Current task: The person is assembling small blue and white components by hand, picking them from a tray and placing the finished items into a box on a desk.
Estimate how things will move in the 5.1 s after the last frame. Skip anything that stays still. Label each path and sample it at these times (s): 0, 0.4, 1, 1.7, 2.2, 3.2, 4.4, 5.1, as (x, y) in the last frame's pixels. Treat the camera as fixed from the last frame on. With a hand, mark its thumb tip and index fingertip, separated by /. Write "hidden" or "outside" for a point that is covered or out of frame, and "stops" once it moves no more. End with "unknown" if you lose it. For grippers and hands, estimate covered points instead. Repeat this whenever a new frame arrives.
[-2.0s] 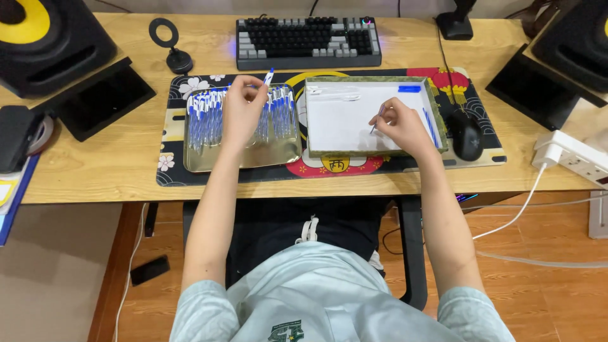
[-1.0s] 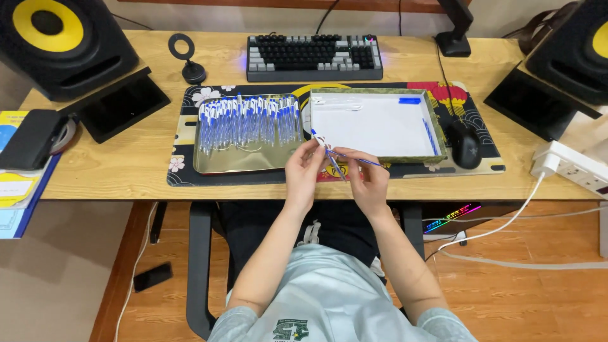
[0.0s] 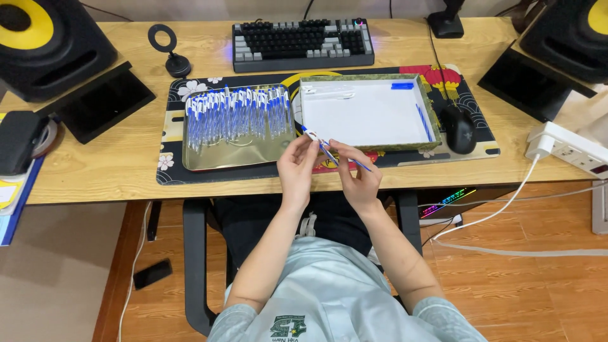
thin blue ink refill used as a tool: (351, 159) (351, 159) (368, 134) (390, 96) (398, 94) (400, 78) (350, 108) (334, 82)
clear pen barrel with white clip: (323, 148) (322, 147) (318, 150) (333, 150) (334, 145) (333, 143) (317, 107) (317, 79)
blue pen plunger: (304, 128) (308, 132) (324, 137) (372, 100) (399, 87) stops
left hand: (317, 143)/(314, 134) (323, 148)/(318, 136) (328, 154)/(319, 143) (333, 159)/(333, 150) (332, 157)/(333, 148) (332, 157)/(333, 147) (311, 145)/(313, 141) (302, 155)/(306, 151)
right hand: (337, 153)/(335, 151) (334, 152)/(333, 151) (356, 138)/(350, 135) (371, 94)/(371, 92) (401, 95)/(407, 90) (401, 80)/(395, 72) (315, 112)/(315, 109) (334, 84)/(332, 77)

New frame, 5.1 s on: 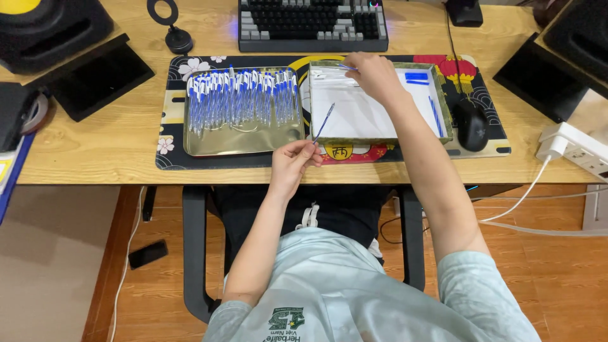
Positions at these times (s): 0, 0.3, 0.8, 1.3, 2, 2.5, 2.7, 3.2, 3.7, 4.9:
thin blue ink refill used as a tool: (348, 68) (348, 71) (348, 67) (367, 60) (320, 105) (319, 111) (319, 114) (318, 112) (332, 97) (419, 83)
clear pen barrel with white clip: (334, 66) (333, 72) (343, 85) stops
blue ink refill: (324, 122) (321, 120) (314, 114) (313, 108) (307, 108) (307, 108) (307, 107) (308, 106) (306, 105) (429, 119)
left hand: (313, 146)/(317, 143) (310, 147)/(314, 142) (307, 143)/(311, 140) (305, 138)/(309, 136) (301, 136)/(305, 133) (301, 135)/(305, 133) (301, 134)/(305, 133) (302, 134)/(305, 132) (301, 134)/(306, 133) (296, 118)/(302, 116)
right hand: (348, 71)/(346, 63) (343, 80)/(342, 68) (337, 71)/(334, 77) (335, 72)/(333, 77) (316, 128)/(314, 120) (316, 134)/(315, 130) (318, 135)/(315, 131) (315, 133)/(312, 131) (316, 102)/(308, 100) (421, 94)/(422, 100)

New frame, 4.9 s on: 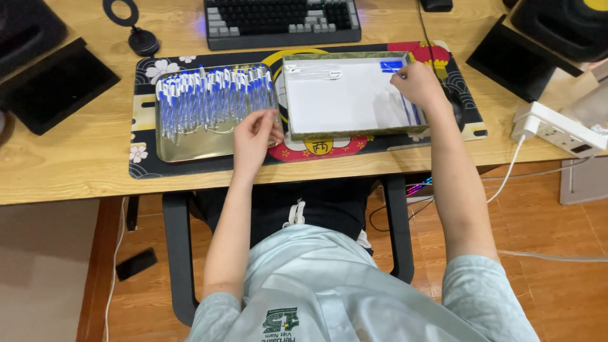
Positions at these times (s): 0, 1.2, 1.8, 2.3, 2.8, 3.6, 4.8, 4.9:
thin blue ink refill used as a tool: (394, 71) (336, 97) (356, 125) (346, 152) (342, 163) (339, 148) (366, 108) (382, 92)
clear pen barrel with white clip: (270, 98) (304, 116) (306, 162) (303, 152) (309, 155) (310, 159) (314, 148) (310, 146)
blue pen plunger: hidden (311, 87) (314, 133) (296, 125) (288, 131) (307, 143) (334, 125) (351, 104)
left hand: (271, 115)/(278, 113) (298, 143)/(296, 121) (314, 151)/(314, 143) (303, 145)/(303, 135) (304, 147)/(302, 135) (315, 158)/(309, 145) (320, 156)/(315, 142) (314, 155)/(311, 141)
right hand: (397, 82)/(398, 88) (334, 103)/(328, 90) (346, 129)/(327, 126) (334, 146)/(319, 145) (325, 154)/(313, 152) (326, 149)/(319, 149) (340, 118)/(339, 114) (354, 96)/(355, 90)

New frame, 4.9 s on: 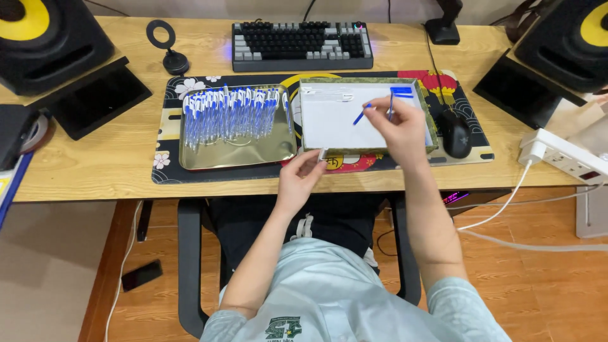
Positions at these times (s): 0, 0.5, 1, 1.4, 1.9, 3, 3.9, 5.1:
thin blue ink refill used as a tool: (390, 105) (392, 80) (398, 86) (391, 82) (348, 160) (370, 39) (336, 65) (321, 121)
clear pen barrel with white clip: (322, 155) (309, 149) (309, 153) (313, 166) (312, 157) (339, 42) (327, 92) (327, 92)
blue pen plunger: (362, 115) (397, 90) (399, 95) stops
blue ink refill: hidden hidden hidden hidden hidden (305, 127) (306, 124) (320, 133)
left hand: (325, 163)/(323, 150) (311, 156)/(310, 145) (309, 156)/(311, 145) (311, 155)/(314, 146) (303, 154)/(302, 144) (305, 151)/(307, 145) (303, 152)/(306, 145) (315, 159)/(318, 152)
right hand: (365, 109)/(366, 104) (396, 84)/(405, 82) (406, 90)/(404, 88) (386, 88)/(385, 85) (334, 167)/(326, 147) (336, 48)/(332, 47) (333, 71)/(330, 71) (318, 141)/(318, 138)

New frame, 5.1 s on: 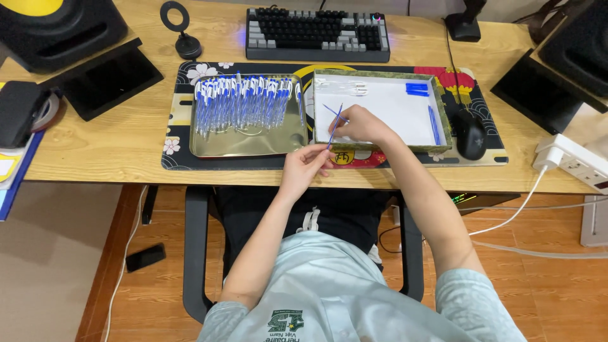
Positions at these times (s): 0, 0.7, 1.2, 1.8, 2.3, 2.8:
thin blue ink refill used as a tool: (335, 114) (336, 102) (368, 76) (409, 98) (417, 104) (422, 108)
blue ink refill: (334, 126) (325, 123) (363, 104) (418, 124) (425, 124) (434, 131)
left hand: (327, 153)/(331, 146) (326, 151)/(329, 145) (319, 147)/(324, 137) stops
right hand: (330, 135)/(330, 132) (325, 111)/(319, 114) (355, 93)/(355, 83) (412, 116)/(415, 109) (429, 118)/(428, 116) (431, 115)/(435, 116)

